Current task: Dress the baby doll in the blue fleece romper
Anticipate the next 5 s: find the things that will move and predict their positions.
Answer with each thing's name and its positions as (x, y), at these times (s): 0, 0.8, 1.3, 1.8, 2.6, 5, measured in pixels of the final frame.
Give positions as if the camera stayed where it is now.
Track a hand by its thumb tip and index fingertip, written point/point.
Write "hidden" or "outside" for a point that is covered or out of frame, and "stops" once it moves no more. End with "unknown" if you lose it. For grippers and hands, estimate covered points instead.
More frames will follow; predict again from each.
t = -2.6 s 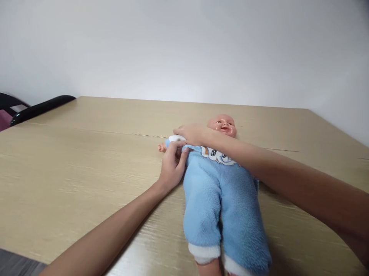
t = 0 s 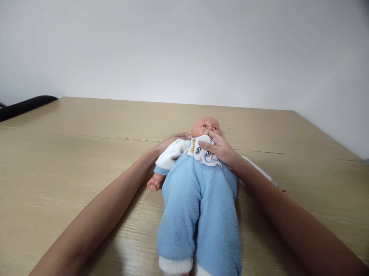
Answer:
left hand: (190, 130)/(190, 132) (188, 144)/(185, 145) (189, 140)/(187, 136) (242, 158)/(237, 155) (243, 169)/(242, 162) (222, 145)/(225, 143)
right hand: (198, 143)/(203, 142) (206, 139)/(212, 144) (252, 182)/(254, 167) (273, 183)/(272, 171) (239, 159)/(234, 157) unknown

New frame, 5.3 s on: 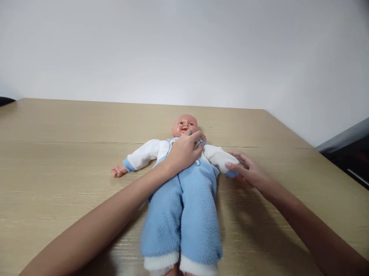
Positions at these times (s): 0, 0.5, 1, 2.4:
left hand: (202, 143)/(205, 141) (204, 144)/(204, 145) (209, 145)/(209, 144) (218, 160)/(220, 150)
right hand: (227, 162)/(226, 155) (238, 163)/(237, 154) (226, 169)/(225, 159) (240, 168)/(244, 155)

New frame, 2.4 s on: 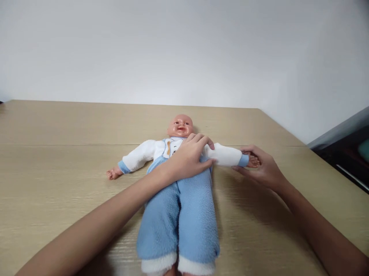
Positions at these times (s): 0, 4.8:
right hand: (235, 167)/(239, 154) (209, 181)/(214, 187)

